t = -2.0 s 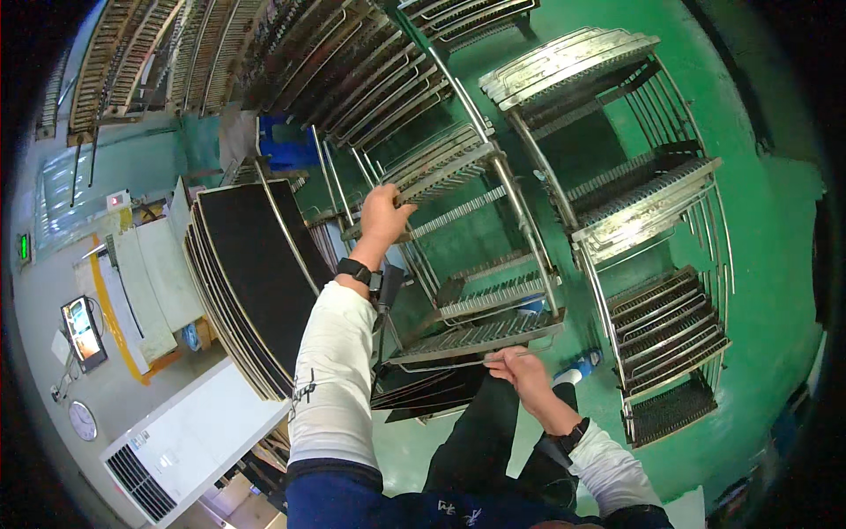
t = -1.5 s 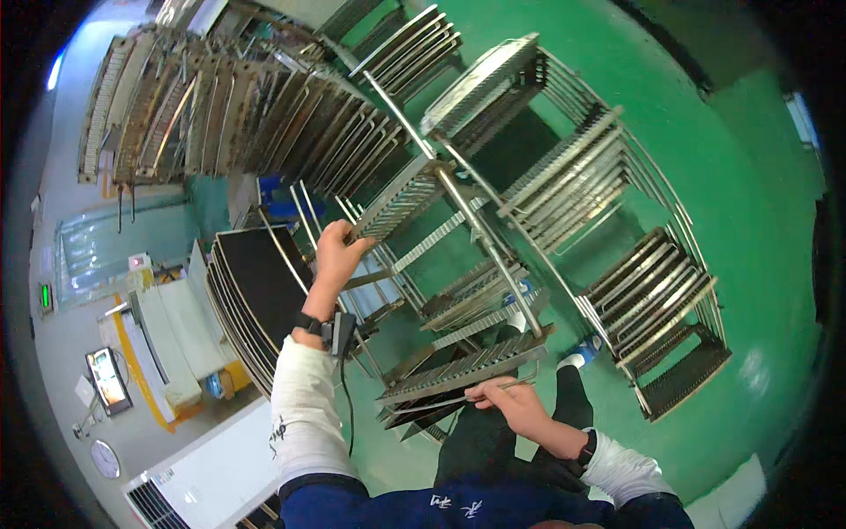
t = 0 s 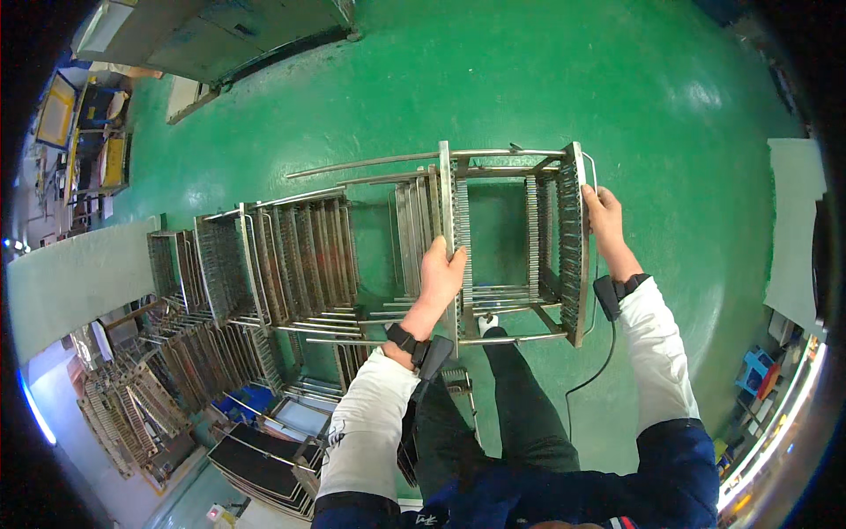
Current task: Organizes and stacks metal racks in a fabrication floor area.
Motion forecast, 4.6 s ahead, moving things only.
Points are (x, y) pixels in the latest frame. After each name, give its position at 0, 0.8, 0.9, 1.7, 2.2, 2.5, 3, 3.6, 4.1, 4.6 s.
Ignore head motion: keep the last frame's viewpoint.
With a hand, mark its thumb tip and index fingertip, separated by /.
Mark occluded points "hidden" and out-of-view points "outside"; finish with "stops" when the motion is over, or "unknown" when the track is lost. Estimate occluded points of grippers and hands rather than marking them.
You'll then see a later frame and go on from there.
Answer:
slotted steel rack: (513, 245) (505, 248) (508, 244) (530, 254) (517, 274) stops
slotted steel rack with wire handles: (312, 376) (312, 376) (312, 376) (312, 376) (312, 376) (312, 376) (312, 376) (310, 371) (297, 389) (267, 408)
left hand: (464, 251)/(452, 256) (466, 272)/(452, 269) (468, 269)/(454, 266) (524, 256)/(516, 250) (407, 338)/(407, 344) (334, 372)/(328, 376) (314, 367)/(292, 365) (307, 361)/(297, 371) (291, 358)/(295, 374) (276, 365)/(282, 382)
right hand: (585, 191)/(582, 199) (556, 239)/(576, 233) (555, 234)/(573, 227) (616, 216)/(631, 205) (646, 286)/(650, 292) (485, 358)/(493, 360) (437, 359)/(445, 356) (440, 350)/(445, 356) (449, 372)/(455, 380) (423, 413)/(427, 423)

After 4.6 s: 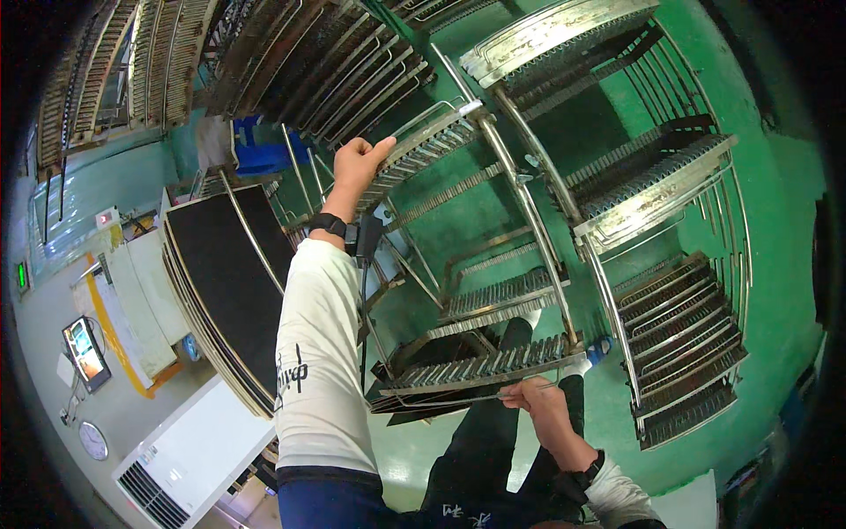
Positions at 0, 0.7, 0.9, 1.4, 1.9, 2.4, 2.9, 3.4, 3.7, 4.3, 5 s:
slotted steel rack with wire handles: (456, 264) (616, 357) (710, 392) (736, 465) (719, 411) (715, 390) (710, 411) (707, 400) (708, 406) (731, 421) (724, 401)
left hand: (391, 140)/(368, 161) (353, 94)/(344, 135) (448, 116)/(421, 166) (701, 346)/(673, 369) (685, 295)/(667, 312) (686, 290)/(669, 306) (674, 335)/(658, 341) (687, 318)/(665, 324) (684, 317)/(665, 326) (671, 293)/(646, 305) (674, 269)/(648, 274)
right hand: (524, 385)/(510, 393) (611, 410)/(589, 418) (641, 407)/(642, 400) (711, 425)/(705, 423) (710, 372)/(703, 370) (708, 357)/(699, 355) (676, 413)/(667, 414) (684, 392)/(671, 395) (687, 398)/(674, 401) (676, 421)/(662, 425) (681, 406)/(669, 408)

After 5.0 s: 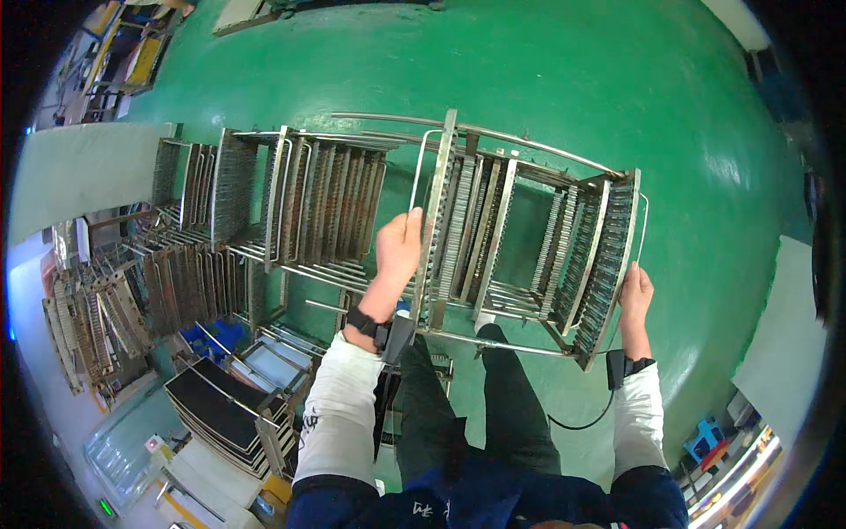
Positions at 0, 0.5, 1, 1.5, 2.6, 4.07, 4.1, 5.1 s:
slotted steel rack with wire handles: (526, 245) (495, 278) stops
slotted steel rack with long rods: (307, 307) (307, 307) (307, 307) (307, 307) (304, 312) (299, 334) (300, 333) (243, 306)
left hand: (417, 211)/(411, 235) (413, 283)/(410, 285) (426, 349)/(424, 355) (413, 338)/(416, 344) (370, 351)/(372, 363) (376, 366)/(391, 365) (378, 368)/(392, 366) (336, 338)/(349, 335)
right hand: (635, 265)/(626, 278) (673, 284)/(657, 293) (597, 340)/(599, 345) (484, 318)/(488, 325) (408, 275)/(416, 249) (447, 272)/(441, 265) (449, 273)/(443, 266) (410, 204)/(403, 192)

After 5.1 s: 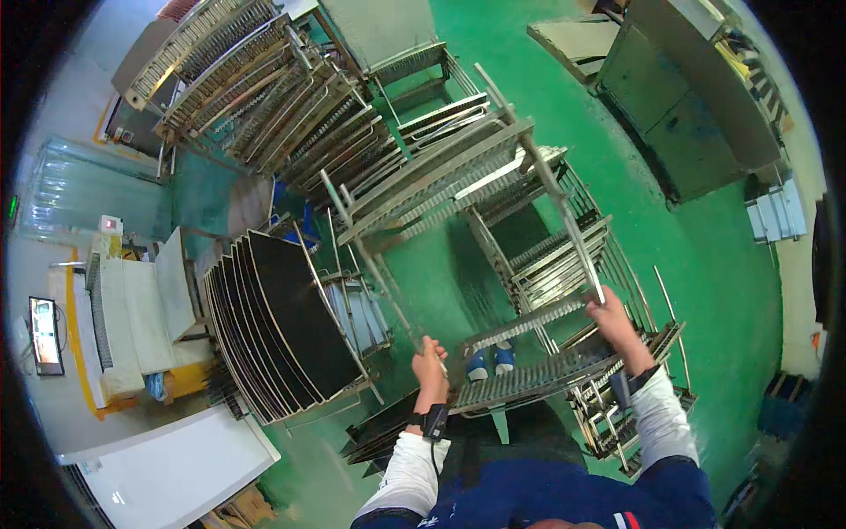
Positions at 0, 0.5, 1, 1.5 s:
slotted steel rack with long rods: (482, 271) (552, 218) (560, 225) (550, 222)
left hand: (426, 337)/(435, 343) (506, 277)/(502, 287) (530, 283)/(524, 293) (518, 283)/(495, 286)
right hand: (590, 306)/(590, 295) (644, 235)/(640, 223) (641, 238)/(645, 223) (637, 273)/(641, 256)

